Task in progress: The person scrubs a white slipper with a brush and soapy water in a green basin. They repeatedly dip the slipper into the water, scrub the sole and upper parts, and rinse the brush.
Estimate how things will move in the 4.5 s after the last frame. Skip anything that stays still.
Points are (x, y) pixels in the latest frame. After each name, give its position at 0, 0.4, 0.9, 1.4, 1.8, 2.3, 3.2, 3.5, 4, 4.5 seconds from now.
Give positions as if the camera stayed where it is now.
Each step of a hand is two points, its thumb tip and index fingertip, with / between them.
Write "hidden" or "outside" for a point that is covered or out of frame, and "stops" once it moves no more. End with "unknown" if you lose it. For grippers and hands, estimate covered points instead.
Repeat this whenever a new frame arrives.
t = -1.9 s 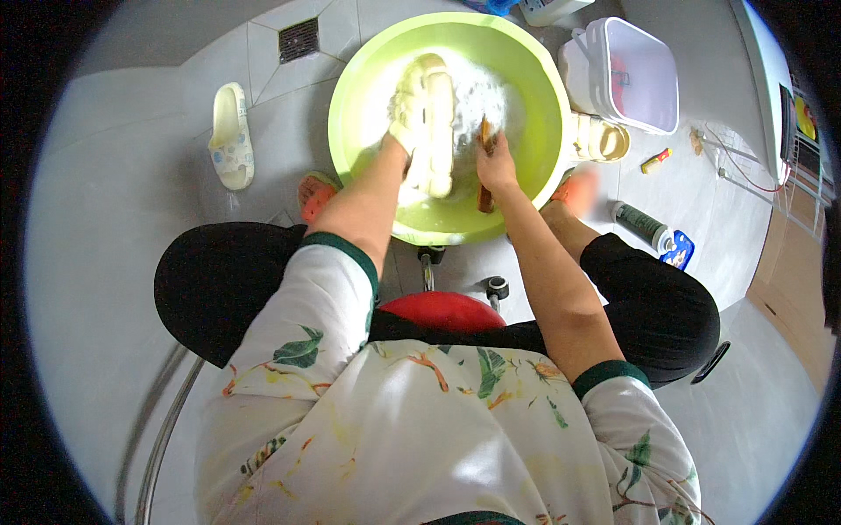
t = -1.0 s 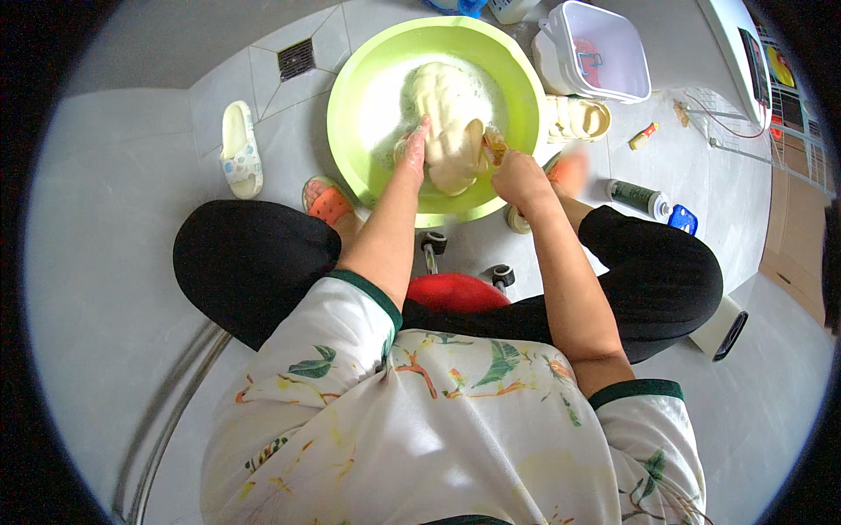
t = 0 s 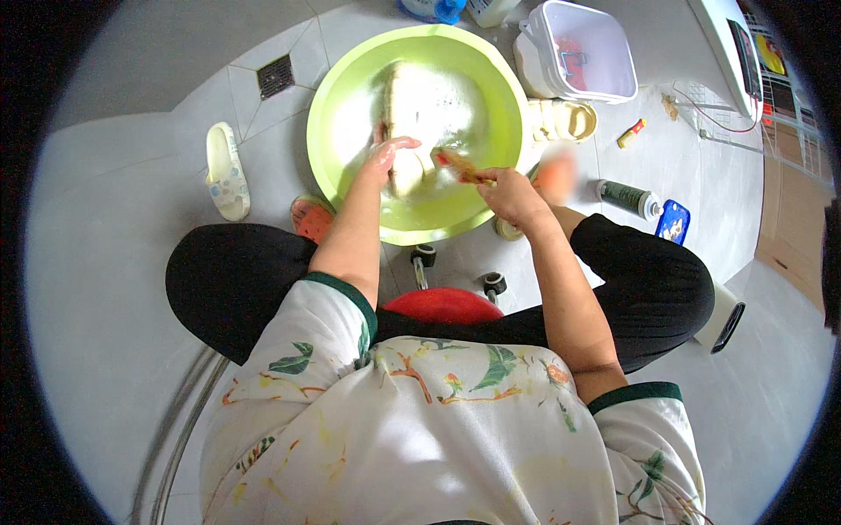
cream white clog slipper: (409, 126) (403, 112) (387, 118) (386, 83) (391, 46) (400, 124) (409, 131) (416, 124) (372, 90) (335, 78)
wooden scrub brush with red and white bristles: (470, 172) (459, 146) (438, 142) (450, 126) (442, 144) (497, 145) (483, 171) (455, 140) (430, 140) (369, 126)
left hand: (415, 138)/(402, 129) (399, 129)/(418, 123) (378, 134)/(401, 119) (381, 114)/(398, 87) (385, 94)/(357, 28) (424, 152)/(379, 108) (396, 130)/(411, 129) (401, 135)/(421, 127) (381, 124)/(369, 92) (334, 86)/(350, 69)
right hand: (481, 185)/(478, 177) (447, 150)/(440, 135) (432, 149)/(425, 125) (438, 133)/(430, 105) (441, 157)/(427, 135) (490, 149)/(493, 139) (489, 186)/(482, 169) (440, 135)/(441, 122) (444, 165)/(441, 141) (411, 208)/(407, 162)

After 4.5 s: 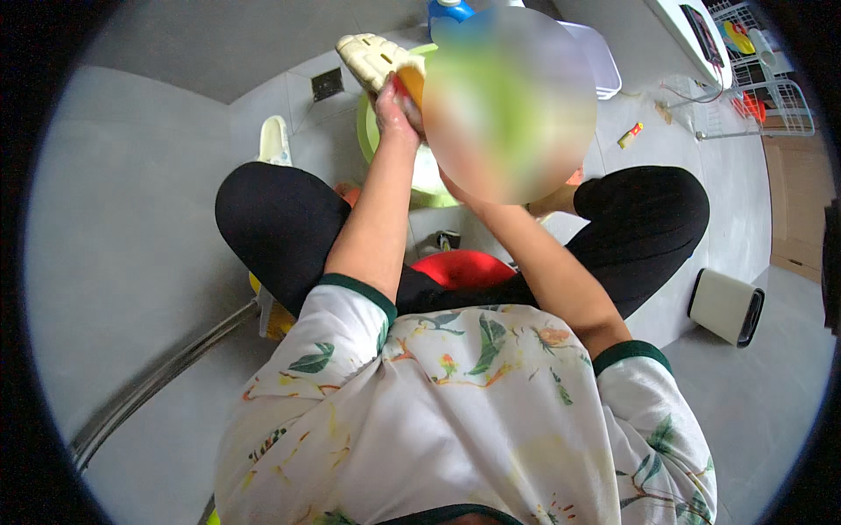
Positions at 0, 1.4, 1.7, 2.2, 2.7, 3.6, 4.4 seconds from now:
cream white clog slipper: (386, 74) (429, 82) (413, 88) (441, 83) (443, 135) (446, 135) (428, 99)
wooden scrub brush with red and white bristles: (415, 88) (455, 94) (450, 113) (483, 139) (466, 162) (476, 102) (481, 100)
left hand: (386, 77)/(397, 70) (403, 83)/(427, 72) (389, 91)/(418, 79) (440, 92)/(420, 74) (456, 150)/(413, 126) (441, 137)/(446, 142) (420, 101)/(425, 94)
right hand: (443, 156)/(442, 116) (449, 94)/(451, 84) (460, 132)/(455, 110) (485, 146)/(484, 133) (466, 155)/(472, 153) (473, 117)/(474, 104) (476, 102)/(482, 84)

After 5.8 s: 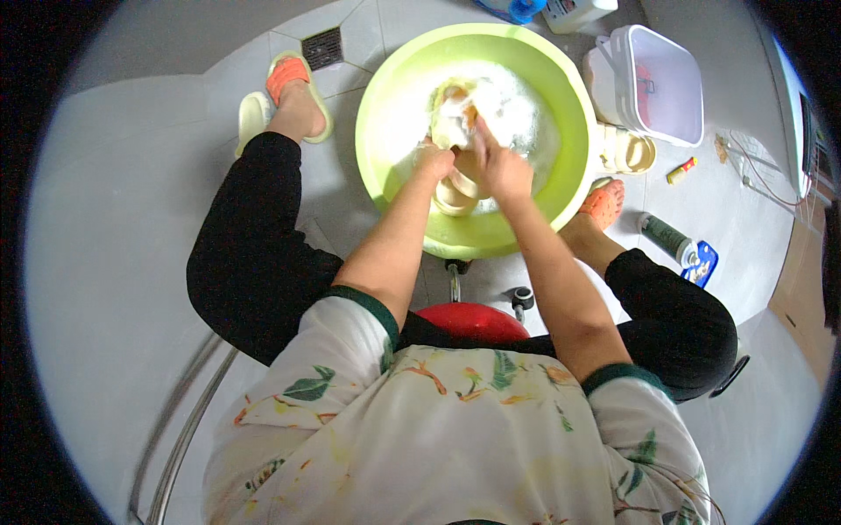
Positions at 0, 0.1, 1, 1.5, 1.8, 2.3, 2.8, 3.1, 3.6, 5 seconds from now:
cream white clog slipper: (455, 144) (464, 140) (467, 120) (471, 130) (473, 134) (461, 135) (480, 133) (503, 152) (495, 153) (480, 135)
wooden scrub brush with red and white bristles: (478, 138) (507, 101) (512, 153) (515, 120) (509, 136) (486, 132) (510, 180) (519, 124) (535, 161) (552, 160)
left hand: (458, 148)/(432, 139) (459, 149)/(428, 136) (487, 128)/(478, 137) (469, 112)/(488, 113) (464, 113)/(484, 112) (456, 120)/(479, 109) (472, 124)/(483, 117) (486, 135)/(493, 134) (499, 131)/(490, 135) (474, 124)/(476, 120)
right hand: (478, 139)/(480, 128) (497, 118)/(501, 107) (507, 131)/(523, 126) (493, 117)/(514, 90) (486, 154)/(504, 115) (478, 166)/(490, 126) (502, 194)/(506, 156) (502, 141)/(501, 105) (524, 188)/(532, 151) (543, 154)/(564, 126)

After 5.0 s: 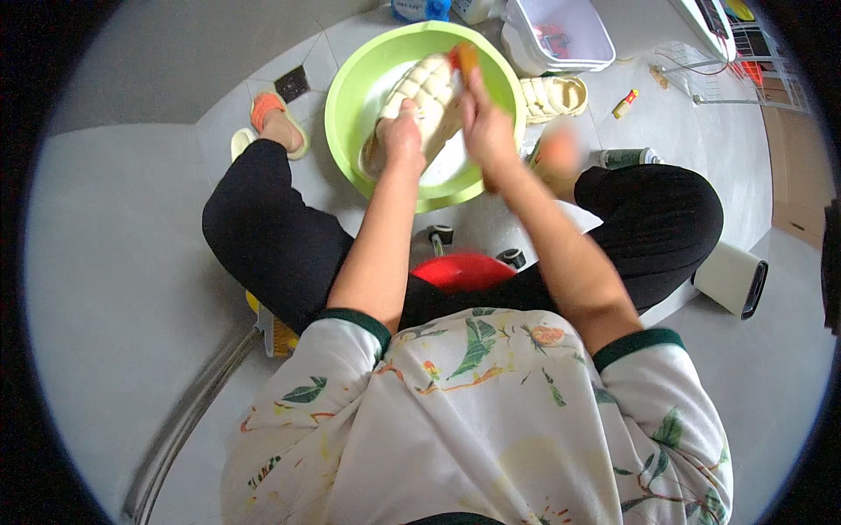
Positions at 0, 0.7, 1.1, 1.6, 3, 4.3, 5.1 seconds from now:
cream white clog slipper: (420, 110) (400, 109) (387, 110) (407, 105) (442, 134) (435, 124) (435, 120)
wooden scrub brush with red and white bristles: (476, 102) (454, 87) (448, 108) (464, 110) (511, 119) (502, 115) (514, 99)
left hand: (412, 100)/(416, 101) (385, 98)/(392, 96) (366, 100)/(380, 90) (373, 97)/(393, 84) (452, 127)/(445, 119) (437, 122)/(435, 114) (425, 115)/(426, 107)
right hand: (465, 98)/(476, 75) (444, 85)/(459, 59) (435, 101)/(454, 69) (456, 86)/(465, 72) (494, 110)/(508, 89) (490, 106)/(499, 81) (502, 79)/(510, 65)

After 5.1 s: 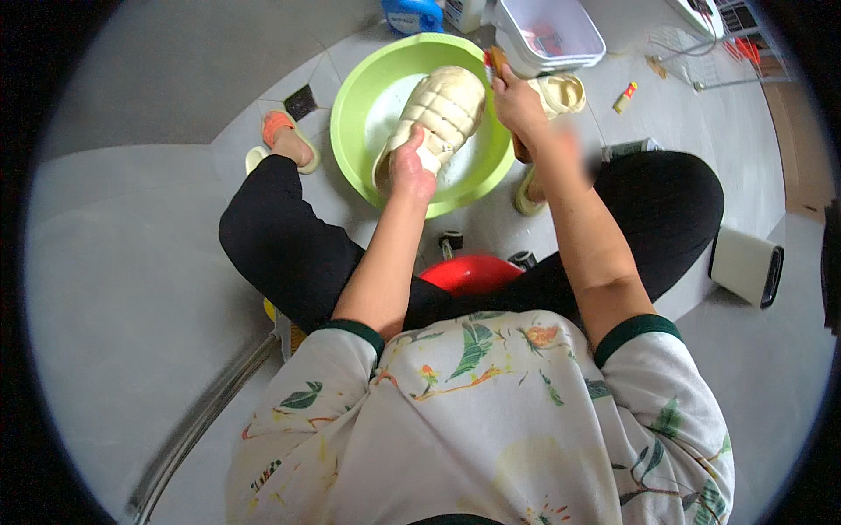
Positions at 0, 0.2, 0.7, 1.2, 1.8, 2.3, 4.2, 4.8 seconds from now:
cream white clog slipper: (432, 126) (417, 111) (404, 112) (399, 110) (419, 113) (411, 120) (425, 123) (434, 128)
wooden scrub brush with red and white bristles: (507, 100) (489, 123) (458, 133) (426, 109) (466, 86) (442, 87) (449, 92) (461, 142)
left hand: (421, 121)/(423, 115) (396, 115)/(400, 106) (379, 118)/(392, 108) (365, 113)/(393, 96) (403, 107)/(415, 97) (396, 110)/(406, 102) (431, 110)/(426, 101) (429, 125)/(430, 119)
right hand: (493, 81)/(501, 68) (477, 104)/(485, 91) (453, 141)/(441, 127) (432, 128)/(433, 100) (453, 97)/(454, 70) (440, 104)/(439, 75) (458, 120)/(446, 91) (464, 163)/(457, 133)

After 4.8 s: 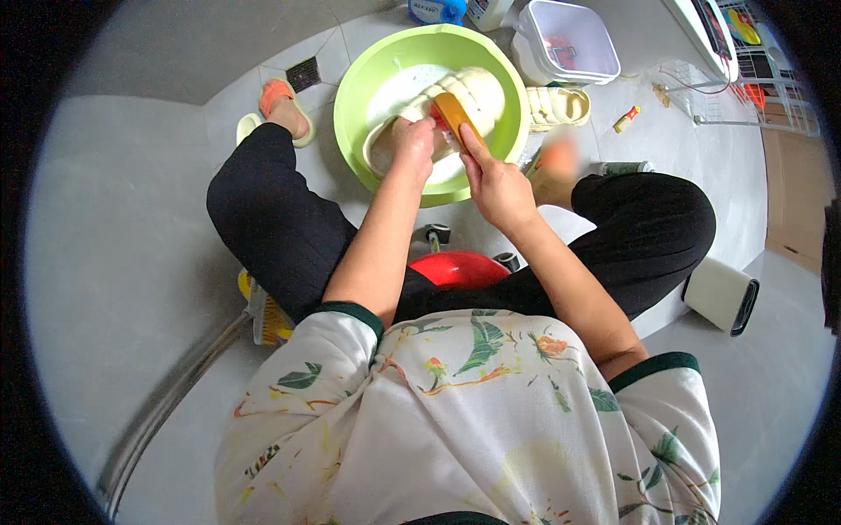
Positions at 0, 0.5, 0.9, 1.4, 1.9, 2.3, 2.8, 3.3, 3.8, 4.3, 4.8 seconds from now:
cream white clog slipper: (438, 117) (447, 129) (441, 120) (449, 135) (440, 138) (437, 153) (437, 156) (432, 140) (439, 138) (432, 133) (427, 133)
wooden scrub brush with red and white bristles: (465, 134) (466, 109) (461, 109) (497, 64) (518, 106) (503, 122) (501, 125) (493, 116) (487, 116) (466, 124) (468, 131)
left hand: (433, 113)/(434, 107) (457, 122)/(454, 114) (445, 113)/(440, 108) (466, 126)/(461, 115) (465, 129)/(459, 116) (463, 143)/(458, 131) (463, 138)/(467, 134) (464, 138)/(467, 118) (461, 131)/(461, 105) (440, 131)/(442, 115) (425, 109)/(444, 106)
right hand: (465, 155)/(463, 124) (467, 125)/(468, 100) (463, 130)/(463, 102) (491, 72)/(496, 54) (481, 110)/(518, 77) (472, 132)/(507, 96) (474, 129)/(506, 100) (484, 137)/(489, 108) (482, 137)/(485, 110) (465, 156)/(464, 122) (463, 160)/(469, 124)

